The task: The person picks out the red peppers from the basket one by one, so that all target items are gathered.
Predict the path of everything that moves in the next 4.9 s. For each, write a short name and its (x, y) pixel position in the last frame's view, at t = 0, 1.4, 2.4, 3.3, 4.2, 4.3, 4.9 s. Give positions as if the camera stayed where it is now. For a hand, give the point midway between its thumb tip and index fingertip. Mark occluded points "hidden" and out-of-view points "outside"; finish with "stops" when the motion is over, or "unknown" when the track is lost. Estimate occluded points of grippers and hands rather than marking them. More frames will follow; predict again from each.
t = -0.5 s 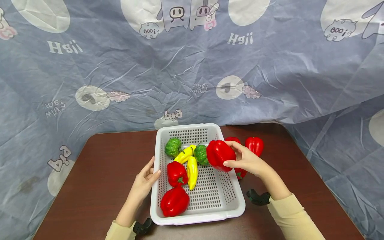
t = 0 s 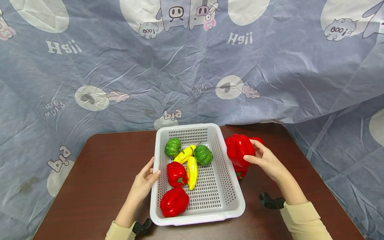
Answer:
red bell pepper: (241, 151) (264, 169) (259, 168) stops
right hand: (248, 150) (273, 168) (268, 168) (273, 159) (247, 138) (242, 137) (211, 137)

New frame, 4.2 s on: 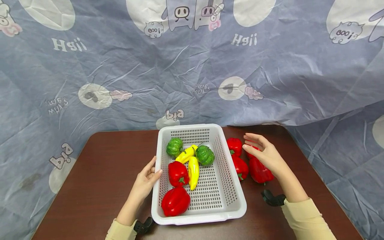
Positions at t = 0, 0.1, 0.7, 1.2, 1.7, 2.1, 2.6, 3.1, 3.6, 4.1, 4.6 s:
red bell pepper: (178, 174) (178, 174) (178, 174) (178, 174) (178, 174) (178, 174) (178, 174) (178, 174) (180, 163) (188, 154) (209, 144)
right hand: (249, 140) (245, 138) (214, 138) (196, 144) (185, 154) (180, 163) (179, 171) (181, 171) (185, 159) (195, 150) (219, 142)

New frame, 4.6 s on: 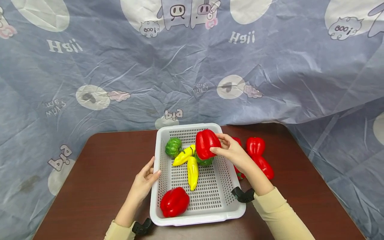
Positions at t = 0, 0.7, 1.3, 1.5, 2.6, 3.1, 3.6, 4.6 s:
red bell pepper: (208, 144) (241, 143) (257, 163) (258, 169) (255, 194) (255, 196) (257, 196) (262, 198)
right hand: (217, 141) (253, 142) (269, 159) (271, 167) (265, 191) (266, 192) (268, 192) (277, 186)

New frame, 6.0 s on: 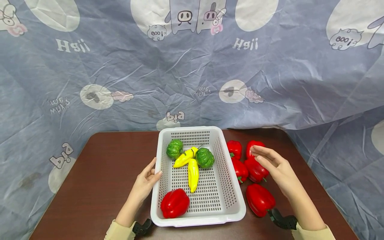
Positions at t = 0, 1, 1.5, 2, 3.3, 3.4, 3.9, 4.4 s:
red bell pepper: (175, 203) (175, 203) (175, 203) (175, 203) (180, 197) (181, 195) (194, 175) (221, 162)
right hand: (259, 153) (196, 159) (181, 180) (180, 197) (183, 197) (184, 194) (198, 172) (228, 159)

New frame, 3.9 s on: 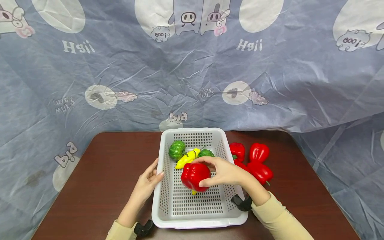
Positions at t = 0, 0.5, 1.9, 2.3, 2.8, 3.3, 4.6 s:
red bell pepper: (196, 177) (223, 164) (287, 185) (286, 193) stops
right hand: (200, 174) (230, 161) (297, 184) (295, 192) (293, 194) (294, 193) (296, 177)

